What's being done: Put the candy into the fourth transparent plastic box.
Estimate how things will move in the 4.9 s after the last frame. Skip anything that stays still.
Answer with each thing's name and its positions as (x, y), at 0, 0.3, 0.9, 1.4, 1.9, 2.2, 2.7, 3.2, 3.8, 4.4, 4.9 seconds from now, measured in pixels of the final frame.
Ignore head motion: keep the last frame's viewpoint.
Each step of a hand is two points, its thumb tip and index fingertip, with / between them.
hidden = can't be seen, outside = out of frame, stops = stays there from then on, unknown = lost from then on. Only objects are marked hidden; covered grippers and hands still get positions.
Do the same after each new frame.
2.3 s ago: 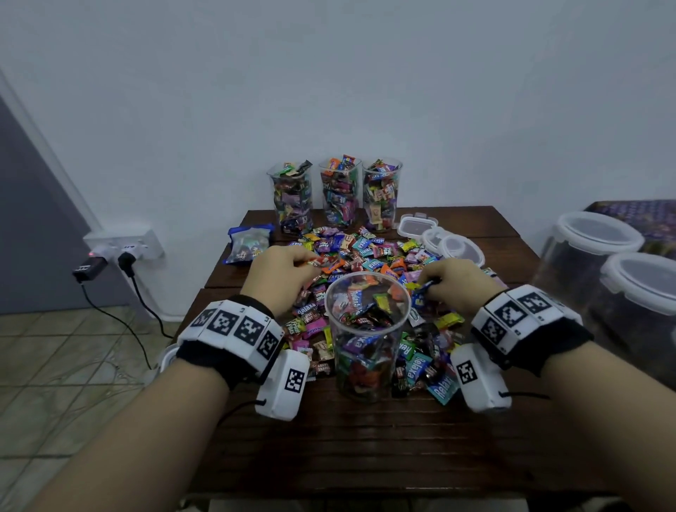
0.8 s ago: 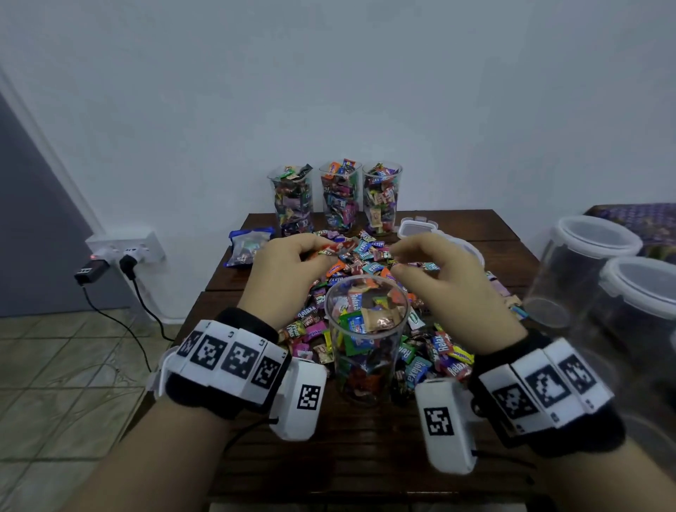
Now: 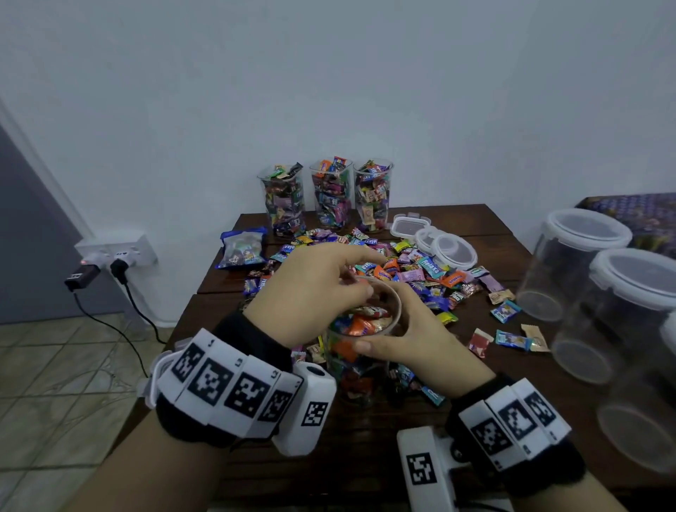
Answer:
pile of colorful wrapped candies: (391, 274) (391, 274) (362, 290) (365, 285) (361, 284) (356, 287) stops
handful of candies with blue and green wrappers: hidden hidden hidden hidden hidden (412, 326) (427, 271) (382, 238) (364, 286) (353, 310) hidden
handful of candies with dark wrappers: hidden hidden hidden hidden (310, 338) (303, 322) (302, 293) (305, 263) (307, 256) (327, 223) (374, 290)
left hand: (373, 283)/(392, 252) (374, 277)/(386, 267) (305, 318)/(298, 290) (306, 387)/(311, 321) (297, 342)/(294, 345) (297, 330)/(299, 332) (304, 294)/(305, 282) (314, 263)/(313, 249) (318, 259)/(321, 253) (337, 234)/(345, 220) (378, 256)/(379, 213)
right hand: (351, 343)/(360, 279) (351, 345)/(360, 279) (416, 380)/(405, 303) (402, 399)/(371, 328) (403, 348)/(385, 327) (409, 331)/(394, 318) (421, 281)/(417, 277) (371, 241)/(380, 239) (368, 276)/(344, 256) (354, 347)/(366, 271) (349, 342)/(369, 277)

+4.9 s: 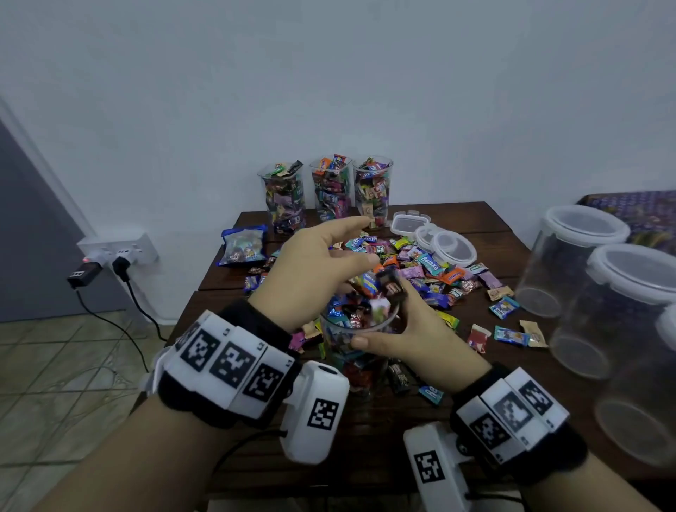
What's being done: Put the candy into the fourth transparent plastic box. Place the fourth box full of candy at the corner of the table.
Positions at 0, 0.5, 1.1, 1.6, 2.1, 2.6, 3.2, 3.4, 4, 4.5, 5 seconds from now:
clear plastic tub full of candy: (358, 335) (358, 338) (360, 339) (358, 339) (356, 337) (356, 334) (357, 270) (373, 213) (457, 173) (454, 189) (461, 190)
handful of candies with dark wrappers: (372, 285) (378, 292) (374, 299) (364, 298) (357, 294) (357, 294) (360, 227) (372, 171) hidden hidden hidden
left hand: (376, 251)/(377, 209) (369, 274)/(374, 276) (377, 276)/(381, 281) (347, 275)/(376, 276) (374, 296)/(332, 241) (373, 347)/(349, 275) (371, 258)/(347, 214) (394, 199)/(362, 167) (471, 156)/(441, 145) (467, 170)/(436, 161) (530, 164)/(497, 127)
right hand: (348, 336)/(367, 272) (346, 335)/(361, 277) (350, 335)/(363, 272) (362, 344)/(362, 278) (396, 333)/(412, 302) (392, 350)/(412, 313) (392, 348)/(410, 311) (393, 347)/(411, 312) (394, 337)/(406, 310) (396, 344)/(411, 309) (395, 347)/(412, 311)

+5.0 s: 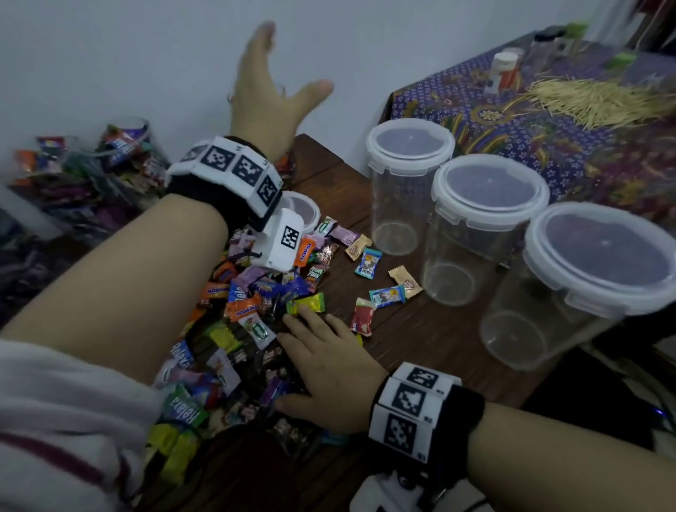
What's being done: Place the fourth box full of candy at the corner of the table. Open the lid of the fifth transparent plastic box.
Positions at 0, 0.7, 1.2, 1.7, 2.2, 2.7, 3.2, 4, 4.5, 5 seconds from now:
clear plastic tub: (402, 187) (403, 189) (376, 198) (371, 207) (314, 171) (112, 496) outside (155, 490) (151, 490) (150, 507)
round white clip lid: (410, 144) (410, 144) (387, 149) (376, 160) (295, 102) outside outside outside outside outside
left hand: (326, 79)/(264, 29) (407, 179)/(385, 127) (393, 177)/(355, 134) (397, 197)/(344, 116) (338, 146)/(251, 52) outside outside (11, 511)/outside outside outside/(78, 427)
right hand: (271, 398)/(274, 327) (269, 397)/(272, 326) (269, 397)/(272, 324) (271, 398)/(266, 321) (272, 399)/(270, 328) (270, 396)/(273, 328) (253, 376)/(261, 325) (64, 383)/(128, 402) (14, 498)/(46, 391) outside

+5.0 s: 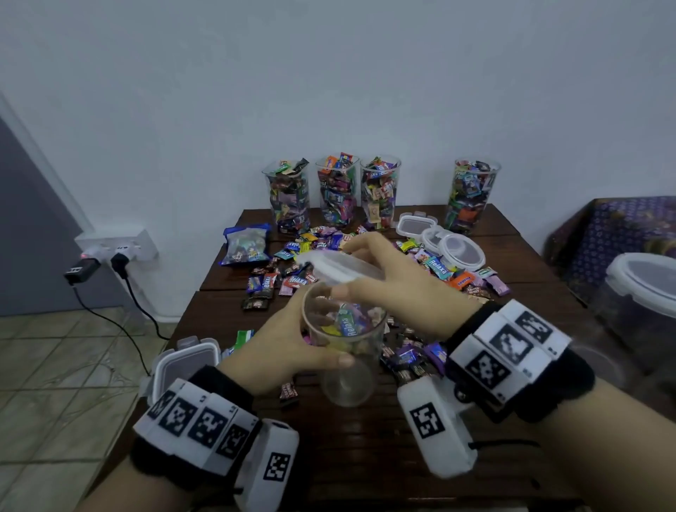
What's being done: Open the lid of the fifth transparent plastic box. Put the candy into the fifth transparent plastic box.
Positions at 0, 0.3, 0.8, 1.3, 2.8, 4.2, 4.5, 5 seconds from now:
clear plastic tub: (345, 343) (348, 334) (352, 328) stops
round white clip lid: (340, 267) (405, 244) (441, 237) hidden (456, 241) (456, 241) (441, 241) (440, 231)
stack of round white lids: (455, 248) (455, 248) (455, 248) (455, 248) (455, 248) (455, 248) (439, 246) (435, 237)
pile of colorful wrapped candies: (354, 269) (354, 269) (354, 269) (354, 269) (346, 273) (361, 296) (383, 310) (383, 310)
left hand: (355, 361)/(343, 282) (352, 358)/(341, 283) (356, 354)/(341, 280) (330, 363)/(331, 282) (336, 243)/(332, 241) (343, 269)/(325, 260) (336, 266)/(319, 256) (339, 269)/(320, 261)
right hand: (325, 293)/(333, 253) (380, 258)/(404, 235) (430, 248)/(465, 231) (403, 244)/(426, 219) (345, 251)/(341, 238) (368, 260)/(372, 258) (420, 234)/(442, 218) (438, 243)/(444, 236)

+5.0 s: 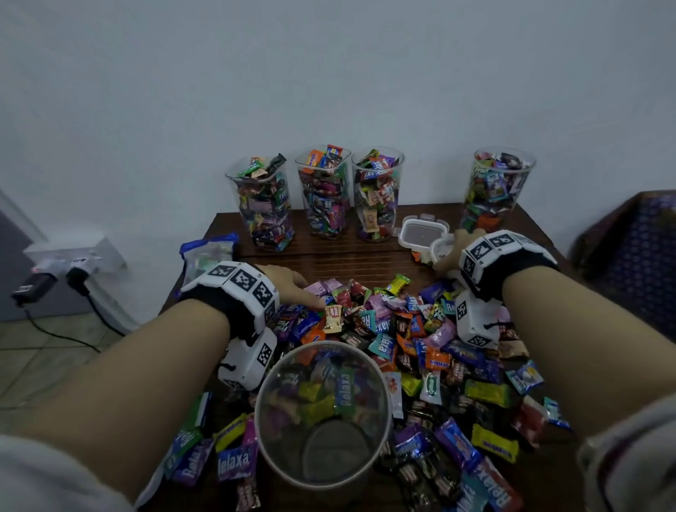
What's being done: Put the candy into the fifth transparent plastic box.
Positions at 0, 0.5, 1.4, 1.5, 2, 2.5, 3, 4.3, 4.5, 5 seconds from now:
round white clip lid: (454, 248) (483, 237) (503, 255) (505, 256) (516, 266) stops
stack of round white lids: (449, 257) (481, 245) hidden hidden hidden hidden hidden (519, 296) stops
pile of colorful wrapped candies: (380, 354) (380, 354) (380, 354) (380, 354) (376, 350) (368, 349) (344, 379) (364, 373) (361, 375) (364, 379)
left hand: (325, 301)/(304, 284) (328, 306)/(304, 284) (327, 305)/(304, 286) (328, 304)/(304, 285) (327, 305)/(305, 285) (329, 305)/(304, 286) (277, 311)/(274, 297) (225, 437)/(220, 443) (244, 405)/(236, 423) (209, 450)/(202, 415)
right hand: (451, 263)/(458, 250) (462, 268)/(480, 226) (430, 245)/(432, 244) (412, 266)/(415, 266) (414, 271)/(423, 264) unknown

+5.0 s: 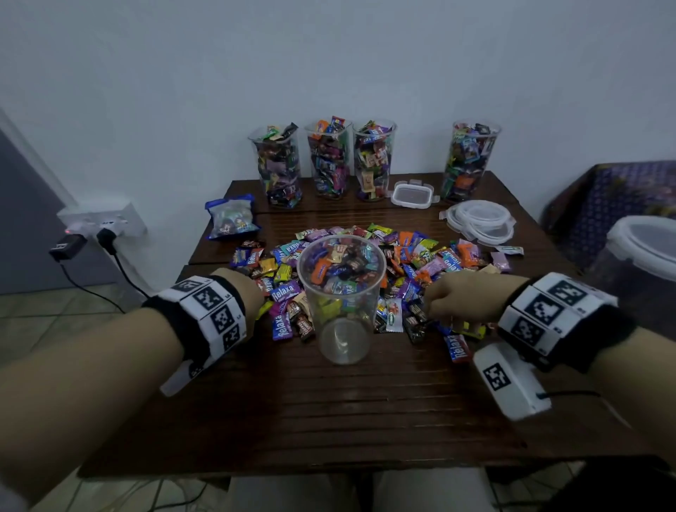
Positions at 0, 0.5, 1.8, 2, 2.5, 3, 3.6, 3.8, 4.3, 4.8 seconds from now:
handful of candies with green and purple wrappers: hidden hidden hidden hidden hidden (405, 255) (384, 196) (350, 225) (346, 338) (346, 338)
handful of candies with purple and dark wrappers: hidden hidden hidden hidden hidden (298, 248) (290, 201) (292, 199) (305, 202) (345, 251)
left hand: (247, 337)/(239, 318) (246, 340)/(223, 325) (306, 247)/(278, 230) (341, 256)/(315, 248) (331, 290)/(321, 253) (306, 255)/(300, 256) (303, 188)/(305, 193) (307, 182)/(310, 185) (321, 182)/(327, 185) (366, 241)/(371, 239)
right hand: (429, 309)/(428, 319) (433, 307)/(432, 317) (456, 257)/(464, 261) (416, 267)/(422, 266) (389, 288)/(387, 242) (410, 252)/(399, 260) (387, 183)/(373, 183) (352, 215)/(327, 217) (344, 248)/(328, 218) (332, 296)/(349, 231)

